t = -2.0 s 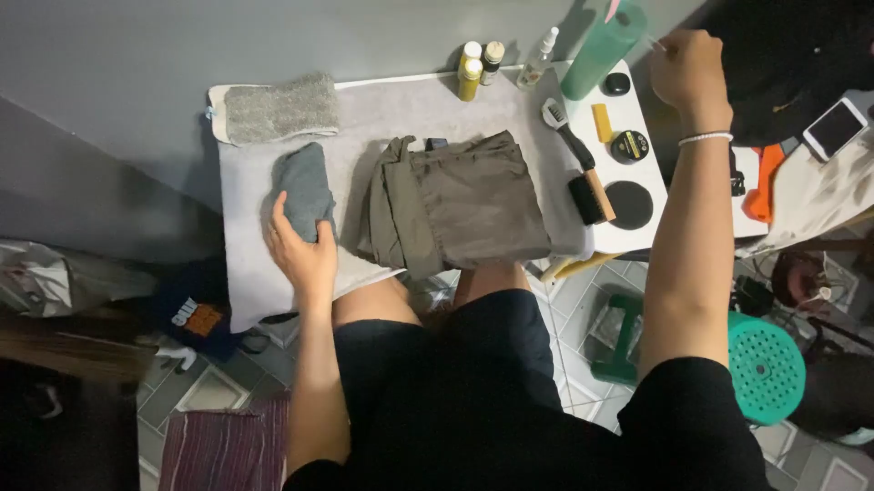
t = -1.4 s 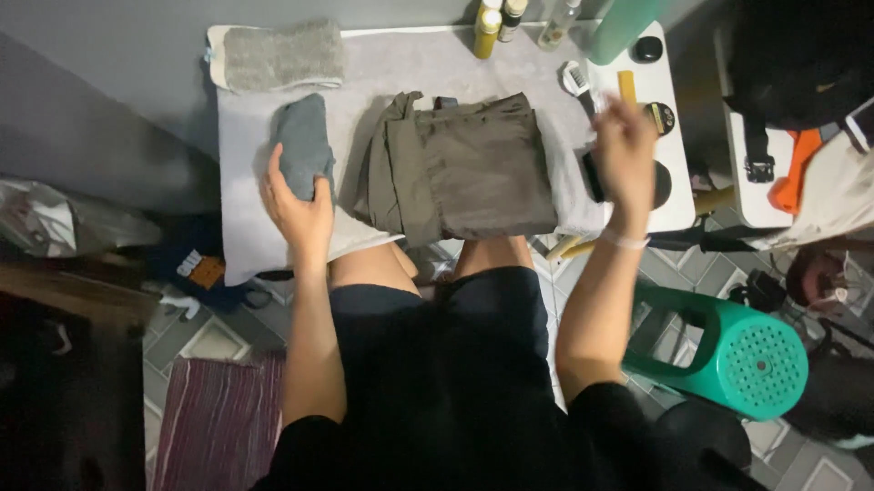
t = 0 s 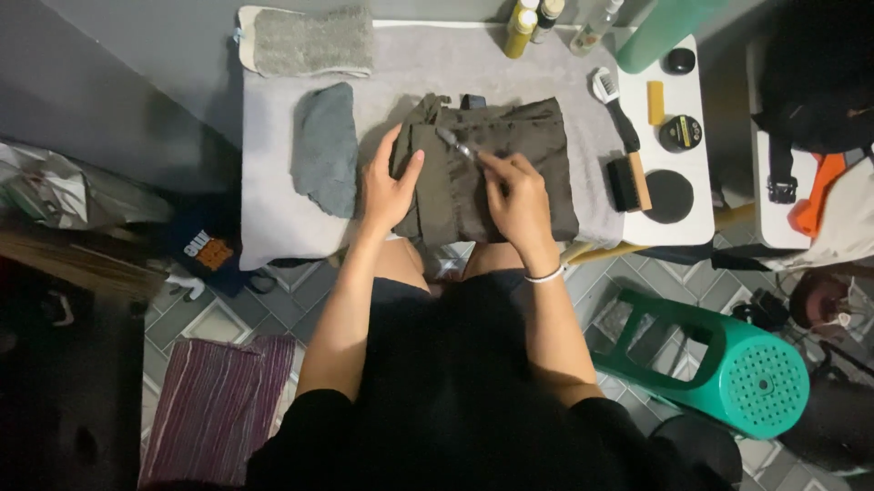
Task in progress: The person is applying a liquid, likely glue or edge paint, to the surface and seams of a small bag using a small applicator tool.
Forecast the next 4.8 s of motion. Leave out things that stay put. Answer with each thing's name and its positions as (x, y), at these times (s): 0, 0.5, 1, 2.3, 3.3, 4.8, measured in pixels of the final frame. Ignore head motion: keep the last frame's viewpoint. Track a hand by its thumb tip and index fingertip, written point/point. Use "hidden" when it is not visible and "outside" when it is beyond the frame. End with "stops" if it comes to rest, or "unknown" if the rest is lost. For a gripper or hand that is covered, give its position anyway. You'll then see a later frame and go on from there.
clear-handled toothbrush: (467, 153) (486, 152) (504, 146) (474, 173) (502, 154) (485, 155)
right hand: (494, 172)/(480, 157) (508, 175)/(497, 159) (524, 170)/(512, 153) (494, 188)/(485, 176) (519, 175)/(509, 159) (504, 176)/(494, 158)

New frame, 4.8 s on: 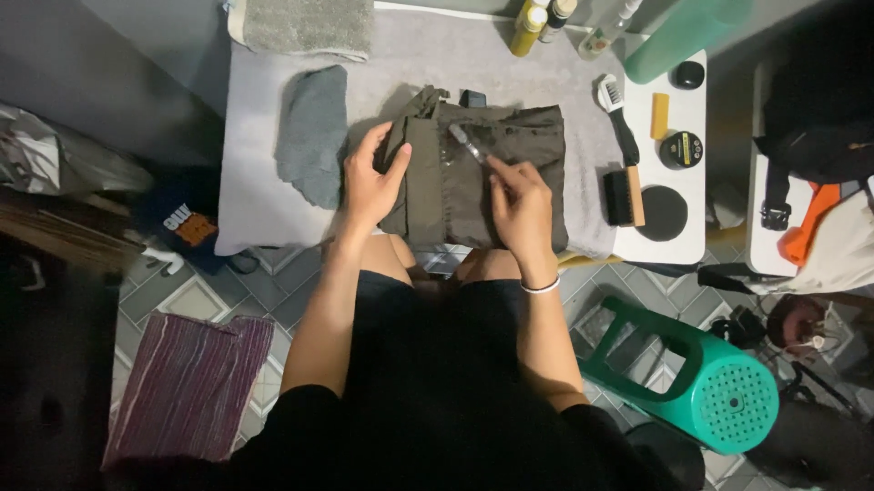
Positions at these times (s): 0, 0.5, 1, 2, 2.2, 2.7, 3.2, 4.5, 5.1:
clear-handled toothbrush: (479, 155) (478, 166) (487, 158) (481, 167) (485, 164) (468, 175) (480, 167) (477, 170) (486, 169)
right hand: (497, 179)/(489, 160) (497, 187)/(487, 172) (507, 181)/(499, 163) (504, 187)/(493, 172) (504, 190)/(495, 174) (486, 194)/(477, 180) (499, 188)/(489, 173) (496, 192)/(488, 176) (504, 193)/(495, 174)

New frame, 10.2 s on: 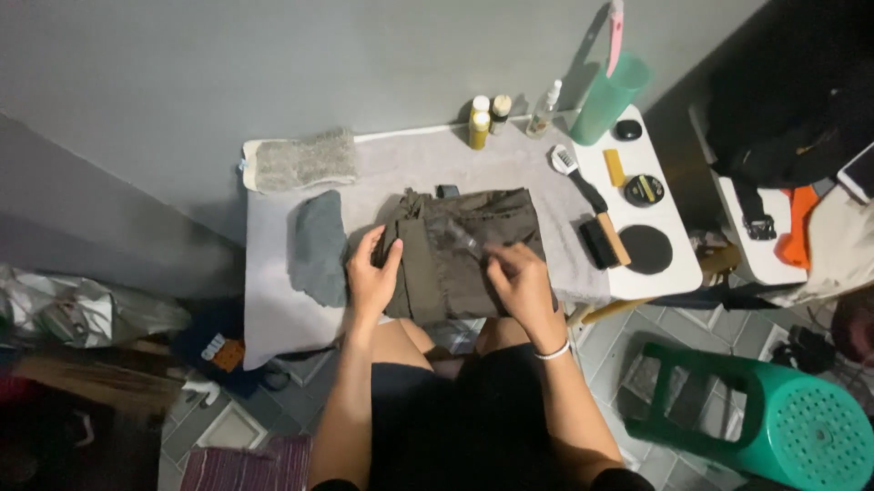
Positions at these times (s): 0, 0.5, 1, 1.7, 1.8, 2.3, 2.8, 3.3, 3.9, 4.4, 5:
blue-gray cloth: (317, 247) (317, 247) (317, 247) (317, 247) (317, 247) (317, 247) (317, 247) (317, 247) (328, 239) (314, 273) (382, 260)
clear-handled toothbrush: (477, 247) (470, 242) (467, 250) (465, 258) (471, 247) (475, 243) (476, 250) (476, 249) (473, 251) (472, 253) (594, 209)
left hand: (399, 242)/(384, 229) (398, 241)/(384, 229) (397, 239)/(383, 228) (397, 242)/(383, 229) (397, 241)/(383, 230) (399, 240)/(385, 229) (403, 243)/(384, 225) (408, 249)/(386, 226) (352, 266)/(315, 239) (323, 268)/(301, 255) (413, 248)/(394, 234)
right hand: (490, 259)/(485, 249) (491, 260)/(484, 249) (486, 266)/(477, 256) (484, 275)/(476, 265) (493, 269)/(485, 255) (496, 263)/(486, 251) (492, 268)/(484, 260) (494, 267)/(487, 254) (492, 265)/(483, 253) (493, 266)/(484, 256) (588, 221)/(586, 214)

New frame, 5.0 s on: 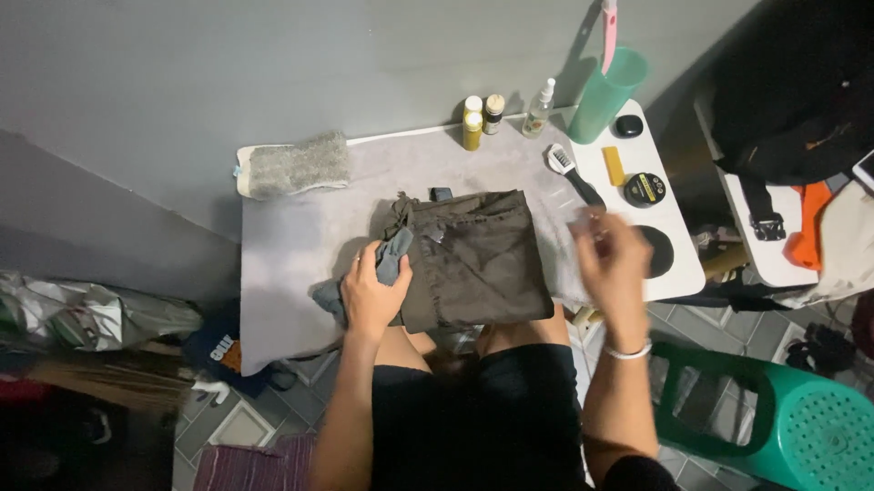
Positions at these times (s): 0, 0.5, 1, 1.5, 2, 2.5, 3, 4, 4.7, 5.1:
clear-handled toothbrush: (583, 218) (652, 80) (652, 73) (652, 67) (658, 70) (652, 82) (489, 232) (468, 256) (483, 248) (481, 251)
right hand: (577, 230)/(575, 223) (692, 94)/(664, 81) (634, 54)/(642, 68) (673, 58)/(669, 56) (683, 71)/(680, 71) (671, 89)/(656, 89) (507, 244)/(499, 237) (496, 269)/(482, 258) (508, 263)/(495, 250) (505, 266)/(491, 254)

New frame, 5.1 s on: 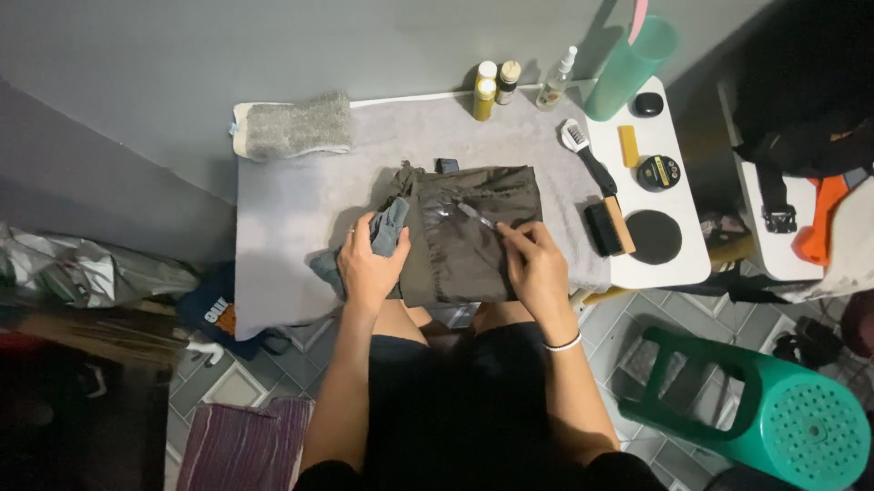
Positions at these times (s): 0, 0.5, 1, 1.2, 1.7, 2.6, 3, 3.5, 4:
clear-handled toothbrush: (488, 224) (462, 231) (456, 233) (454, 234) (452, 240) (459, 227) (453, 233) (479, 226) (478, 233)
right hand: (511, 240)/(497, 227) (482, 247)/(471, 236) (476, 248)/(464, 235) (475, 251)/(464, 236) (470, 255)/(459, 242) (478, 248)/(470, 232) (473, 251)/(462, 238) (496, 247)/(487, 231) (496, 253)/(487, 241)

